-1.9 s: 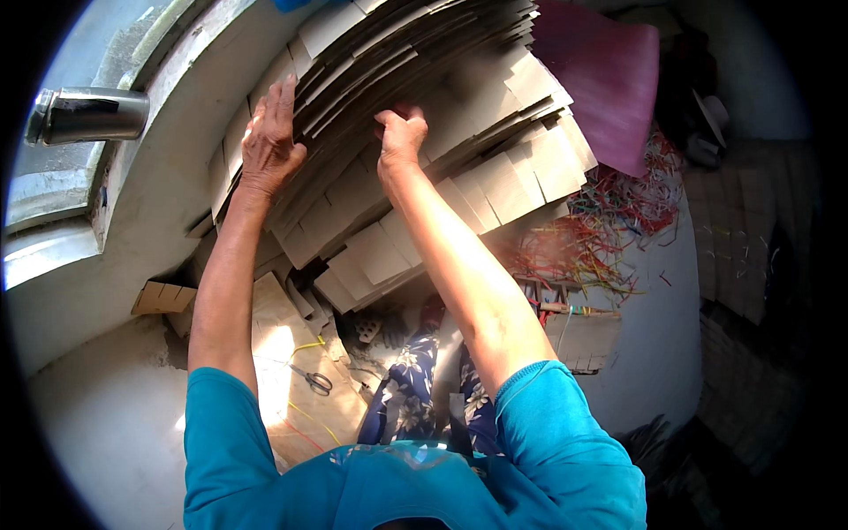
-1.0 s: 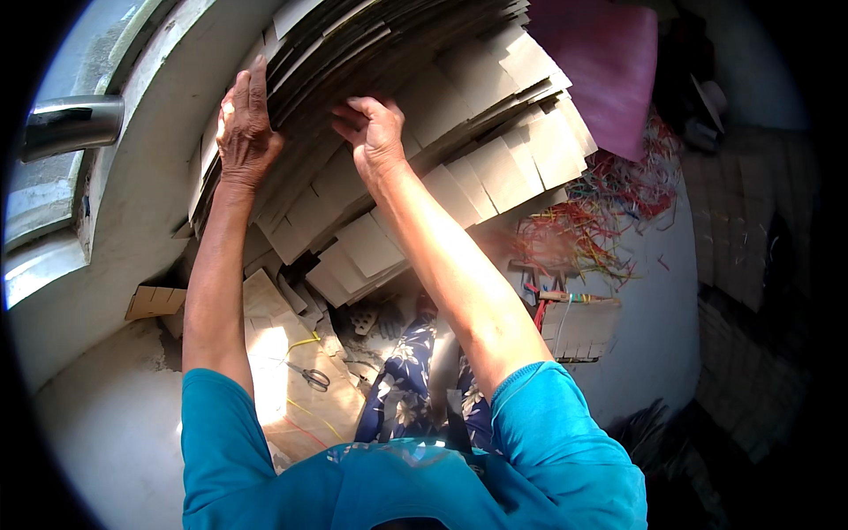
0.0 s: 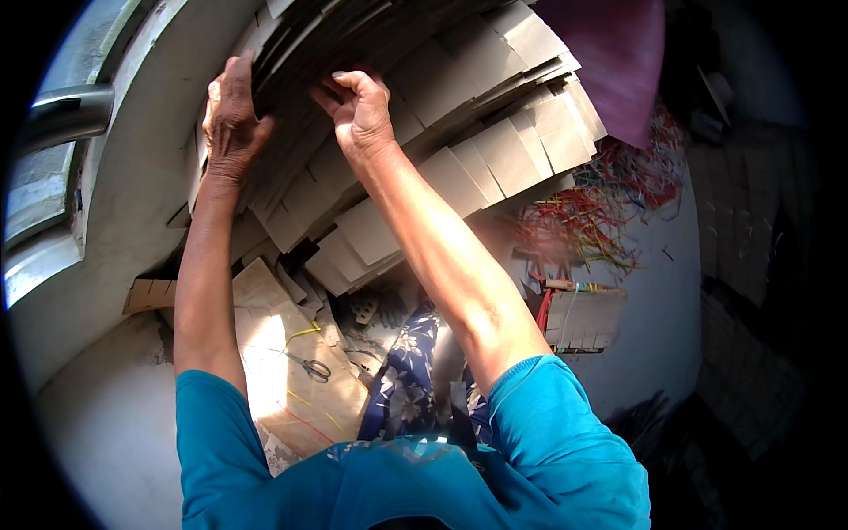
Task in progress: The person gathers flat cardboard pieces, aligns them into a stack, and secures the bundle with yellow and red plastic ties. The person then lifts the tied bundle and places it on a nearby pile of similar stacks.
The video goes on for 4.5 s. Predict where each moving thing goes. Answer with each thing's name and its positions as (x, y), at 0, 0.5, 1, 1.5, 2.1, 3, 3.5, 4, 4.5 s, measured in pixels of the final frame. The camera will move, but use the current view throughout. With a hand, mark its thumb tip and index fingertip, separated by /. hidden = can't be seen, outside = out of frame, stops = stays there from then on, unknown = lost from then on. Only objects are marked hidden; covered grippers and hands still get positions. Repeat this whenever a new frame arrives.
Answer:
stack of flat cardboard sheets: (311, 37) (286, 55) (299, 51) (298, 63) (354, 99) (487, 225) (457, 172) (459, 161) (441, 179)
left hand: (259, 110)/(251, 49) (227, 113)/(233, 43) (239, 123)/(247, 58) (251, 156)/(260, 70) (271, 231)/(281, 144) (428, 319)/(452, 291) (407, 275)/(416, 237) (411, 248)/(408, 212) (399, 204)/(374, 163)
right hand: (340, 77)/(348, 63) (329, 83)/(329, 74) (315, 97)/(321, 72) (335, 96)/(324, 70) (385, 139)/(343, 112) (485, 263)/(461, 243) (457, 216)/(436, 208) (461, 194)/(443, 187) (460, 221)/(461, 220)

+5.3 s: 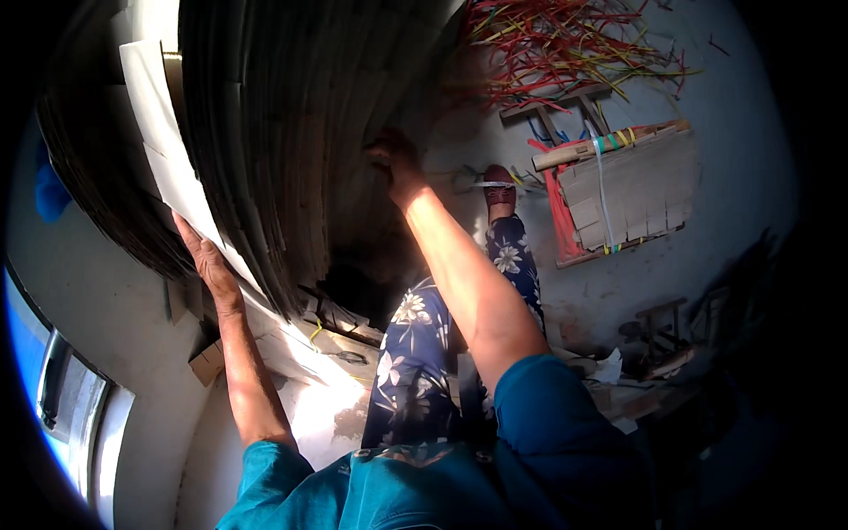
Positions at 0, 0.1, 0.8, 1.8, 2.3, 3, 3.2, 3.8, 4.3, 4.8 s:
stack of flat cardboard sheets: (258, 146) (258, 146) (256, 149) (303, 139) (406, 171) (425, 326) (323, 372) (368, 444) (437, 400) (433, 389)
left hand: (206, 240)/(177, 212) (206, 238)/(177, 211) (193, 241)/(175, 213) (203, 237)/(181, 203) (248, 354)/(196, 279) (363, 529)/(293, 494) (361, 529)/(309, 500) (415, 475)/(409, 461) (470, 414)/(468, 395) (460, 402)/(470, 388)
right hand: (374, 144)/(375, 129) (373, 145)/(374, 131) (384, 130)/(373, 133) (386, 129)/(373, 129) (427, 177)/(414, 175) (460, 180)/(444, 177) (397, 200)/(392, 199) (318, 416)/(327, 404) (385, 408)/(393, 389) (401, 386)/(401, 373)

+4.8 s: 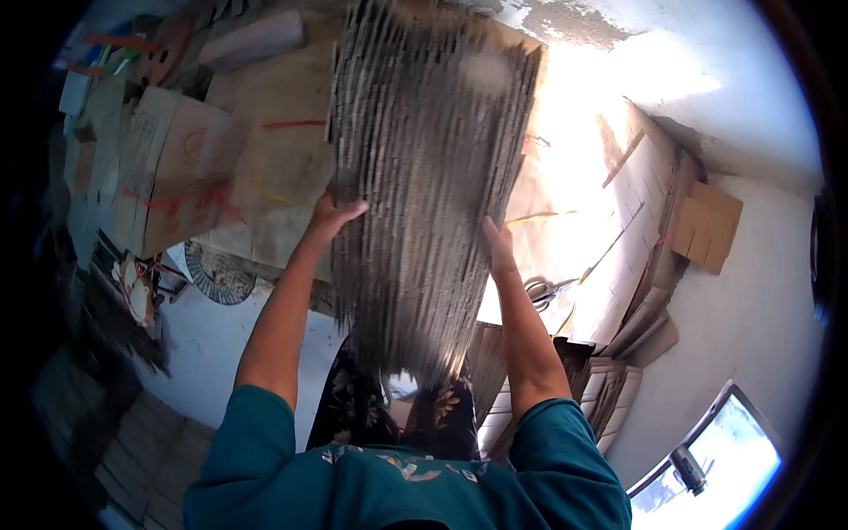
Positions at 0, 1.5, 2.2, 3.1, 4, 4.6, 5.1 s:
stack of flat cardboard sheets: (424, 192) (424, 181) (427, 172) (422, 165) (426, 164) stops
left hand: (368, 201)/(348, 178) (369, 217)/(351, 177) (375, 220)/(348, 171) (348, 148)/(315, 157) (331, 137)/(330, 126) (359, 130)/(351, 124) (339, 121)/(332, 114)
right hand: (484, 217)/(481, 208) (390, 191)/(407, 138) (363, 191)/(352, 142) (368, 192)/(360, 146) stops

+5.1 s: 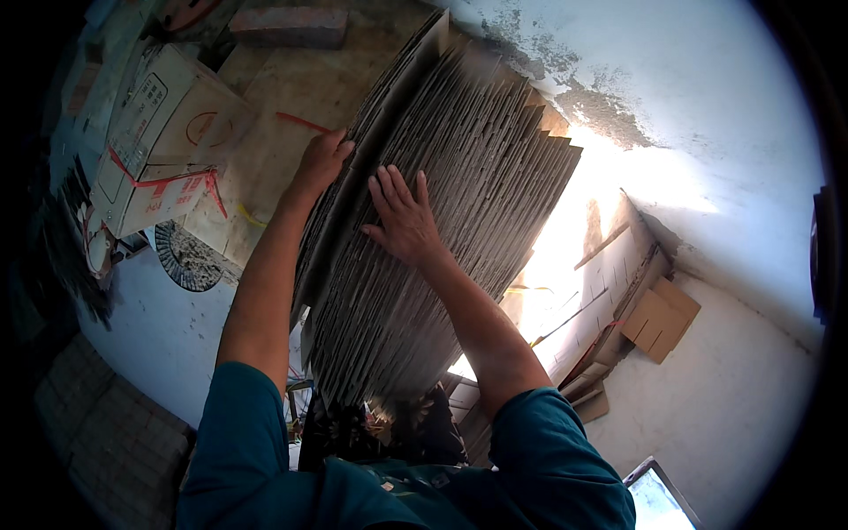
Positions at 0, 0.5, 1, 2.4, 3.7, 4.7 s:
left hand: (356, 148)/(350, 137) (341, 161)/(339, 153) (358, 182)/(354, 182) (341, 199)/(338, 151) (354, 208)/(342, 162) (349, 229)/(337, 190)

